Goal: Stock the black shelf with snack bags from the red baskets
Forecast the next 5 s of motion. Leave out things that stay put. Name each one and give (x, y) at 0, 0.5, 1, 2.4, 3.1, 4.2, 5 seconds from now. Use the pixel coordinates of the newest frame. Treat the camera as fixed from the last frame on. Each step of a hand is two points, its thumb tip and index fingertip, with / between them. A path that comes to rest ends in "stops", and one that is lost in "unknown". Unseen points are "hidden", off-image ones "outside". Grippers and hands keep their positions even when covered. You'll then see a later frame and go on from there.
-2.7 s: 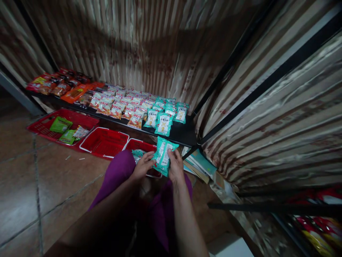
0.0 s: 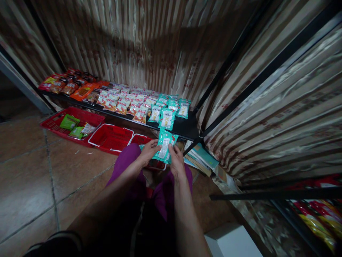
teal snack bag: (165, 146) (162, 149) (159, 150) (166, 145) (160, 140) (159, 139) (161, 142)
left hand: (164, 147)/(162, 143) (162, 132)/(159, 135) (157, 133)/(155, 136) (162, 150)/(161, 145) (158, 143)/(155, 142) (151, 131)/(149, 130) (152, 129)/(149, 131)

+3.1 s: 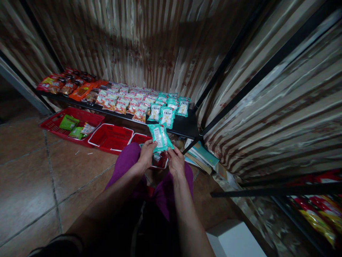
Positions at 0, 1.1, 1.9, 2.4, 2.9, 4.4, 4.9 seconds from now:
teal snack bag: (160, 138) (159, 137) (161, 140) (162, 148) (167, 150) (161, 143) (162, 141)
left hand: (158, 142)/(155, 141) (150, 130)/(148, 129) (152, 128)/(149, 130) (159, 132)/(156, 134) (165, 147)/(164, 144) (161, 143)/(159, 140) (160, 143)/(157, 137)
right hand: (168, 148)/(171, 145) (173, 150)/(172, 149) (161, 157)/(157, 154) (174, 144)/(173, 142) (174, 142)/(174, 142) (169, 145)/(170, 142) (167, 149)/(168, 145)

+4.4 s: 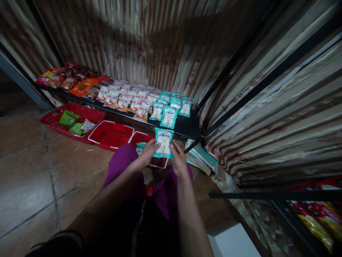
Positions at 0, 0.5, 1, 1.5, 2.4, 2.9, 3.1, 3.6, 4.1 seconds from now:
teal snack bag: (163, 143) (165, 141) (167, 140) (167, 140) (174, 144) (185, 132) (190, 125) (193, 114) (189, 112)
left hand: (164, 144)/(161, 140) (162, 143)/(159, 137) (163, 150)/(162, 138) (163, 144)/(160, 139) (170, 150)/(167, 144) (180, 137)/(177, 133) (185, 131)/(183, 126) (190, 123)/(187, 115) (188, 122)/(185, 115)
right hand: (171, 146)/(172, 142) (169, 149)/(170, 146) (171, 150)/(173, 146) (170, 150)/(172, 146) (179, 152)/(179, 149) (188, 141)/(188, 139) (193, 132)/(194, 131) (195, 121)/(196, 121) (192, 118)/(192, 118)

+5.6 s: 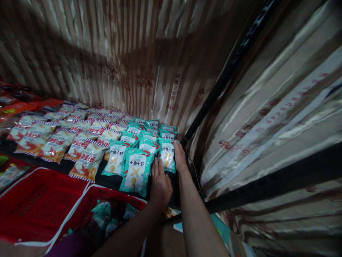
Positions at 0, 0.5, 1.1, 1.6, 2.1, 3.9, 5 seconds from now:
left hand: (165, 176)/(160, 160) (165, 175)/(163, 159) (164, 174)/(161, 158) (164, 174)/(161, 158) (167, 169)/(161, 154) (161, 165)/(158, 151) (136, 191)/(134, 176)

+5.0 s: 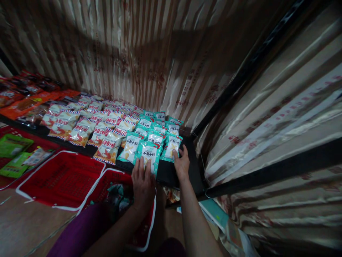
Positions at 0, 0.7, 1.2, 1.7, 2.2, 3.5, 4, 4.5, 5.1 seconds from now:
teal snack bag: (148, 158) (151, 152) (153, 151) (150, 153) (149, 154) (150, 152) stops
left hand: (152, 174)/(150, 162) (154, 164)/(155, 153) (153, 164)/(153, 152) (152, 164)/(152, 152) (125, 166)/(126, 154) (116, 146)/(111, 136) (131, 153)/(125, 138) stops
right hand: (175, 150)/(184, 145) (176, 149)/(183, 144) (171, 150)/(183, 144) (167, 158)/(177, 150) (144, 164)/(150, 151) (142, 159)/(152, 148) (142, 159)/(152, 148) stops

